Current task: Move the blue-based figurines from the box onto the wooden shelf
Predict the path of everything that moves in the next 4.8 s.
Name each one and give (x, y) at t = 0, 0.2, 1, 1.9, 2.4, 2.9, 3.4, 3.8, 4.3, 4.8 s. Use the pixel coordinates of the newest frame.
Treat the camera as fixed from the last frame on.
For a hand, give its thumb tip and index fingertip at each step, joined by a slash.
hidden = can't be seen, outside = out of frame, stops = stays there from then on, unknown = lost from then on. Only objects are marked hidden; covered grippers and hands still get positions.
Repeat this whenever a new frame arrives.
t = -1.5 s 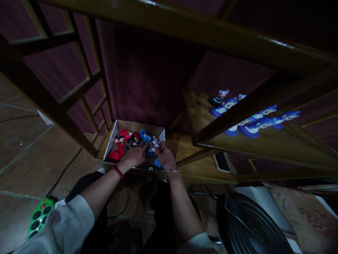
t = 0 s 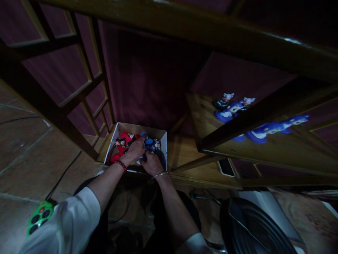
small blue and white figurine: (142, 159) (141, 160) (141, 159) (143, 158) (141, 159) (142, 159) (143, 159) (147, 156) (151, 147) (154, 145)
light blue round figurine base: hidden hidden hidden hidden hidden hidden (145, 137) (137, 139) (135, 158) (141, 164)
left hand: (143, 144)/(148, 135) (143, 146)/(148, 137) (140, 141)/(144, 136) (143, 138)/(145, 137) (145, 140)/(147, 140) (144, 138)/(145, 139) (142, 136)/(144, 136) (133, 137)/(135, 137) (133, 156)/(134, 159) (139, 160)/(141, 162)
right hand: (141, 160)/(142, 155) (141, 160)/(142, 155) (141, 160)/(142, 155) (141, 160)/(142, 156) (141, 161)/(142, 157) (142, 162)/(142, 157) (143, 161)/(143, 156) (146, 158)/(146, 153) (151, 150)/(152, 145) (154, 147)/(155, 142)

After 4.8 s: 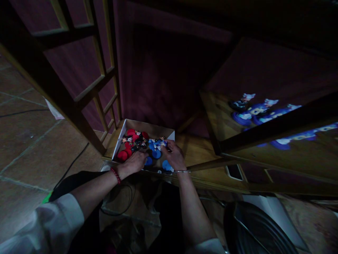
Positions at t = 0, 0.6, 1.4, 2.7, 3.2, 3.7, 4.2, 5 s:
small blue and white figurine: (163, 144) (170, 147) (172, 150) (173, 150) (174, 149) (174, 148) (172, 149) (157, 152)
light blue round figurine base: (167, 166) (167, 166) (167, 166) (167, 166) (167, 166) (167, 166) (167, 166) (148, 161)
right hand: (163, 146)/(164, 141) (168, 147)/(170, 145) (171, 151)/(172, 147) (172, 152)/(173, 148) (174, 150)/(175, 147) (174, 150)/(175, 146) (171, 151)/(172, 148) (157, 154)/(157, 150)

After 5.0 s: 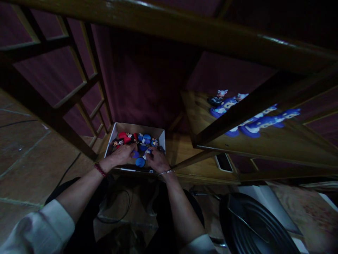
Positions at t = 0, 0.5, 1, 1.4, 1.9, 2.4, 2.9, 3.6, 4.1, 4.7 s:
small blue and white figurine: (147, 152) (142, 154) (142, 154) (141, 155) (144, 151) (144, 148) (143, 147) (141, 148) (141, 149) (141, 153)
purple-blue round figurine base: (136, 155) (129, 160) (129, 159) (132, 157) (133, 157) (133, 159) (133, 158) (133, 158) (133, 158) (136, 160)
left hand: (133, 154)/(137, 151) (128, 158)/(130, 157) (128, 156)/(130, 156) (130, 157)/(133, 155) (130, 157)/(134, 156) (132, 157)/(137, 158) (131, 157)/(136, 158) (130, 158)/(134, 158) (132, 156)/(135, 157) (136, 159)/(136, 157)

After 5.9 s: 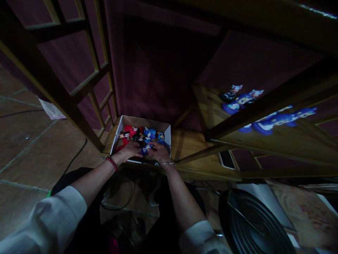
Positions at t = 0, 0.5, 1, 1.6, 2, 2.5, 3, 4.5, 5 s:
right hand: (148, 149)/(147, 144) (146, 151)/(144, 146) (145, 153)/(141, 145) (146, 153)/(142, 147) (146, 153)/(142, 148) (146, 153)/(142, 149) (146, 153)/(143, 148) (148, 150)/(148, 146) (150, 149)/(149, 148)

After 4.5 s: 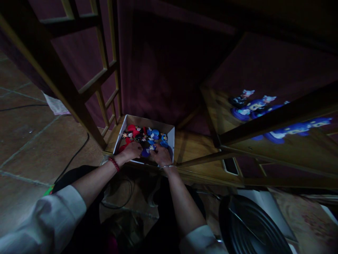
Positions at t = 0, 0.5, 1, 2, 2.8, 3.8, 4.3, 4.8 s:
left hand: (142, 151)/(143, 154) (144, 150)/(147, 150) (145, 151)/(148, 146) (147, 153)/(147, 147) unknown

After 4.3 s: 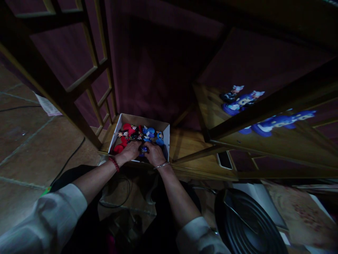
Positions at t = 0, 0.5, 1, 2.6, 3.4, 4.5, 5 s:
small blue and white figurine: (144, 149) (144, 149) (143, 149) (147, 147) (168, 160) (244, 183) (298, 188)
purple-blue round figurine base: (142, 155) hidden hidden hidden (167, 167) (238, 192) (288, 199)
left hand: (139, 151)/(142, 149) (140, 151)/(143, 150) (142, 151)/(143, 150) (142, 151)/(147, 146) (162, 170)/(166, 163) (232, 194)/(234, 184) (273, 196)/(275, 186)
right hand: (146, 152)/(142, 148) (146, 152)/(143, 148) (146, 152)/(142, 147) (148, 151)/(146, 145) (169, 166)/(168, 155) (243, 205)/(243, 178) (307, 220)/(296, 192)

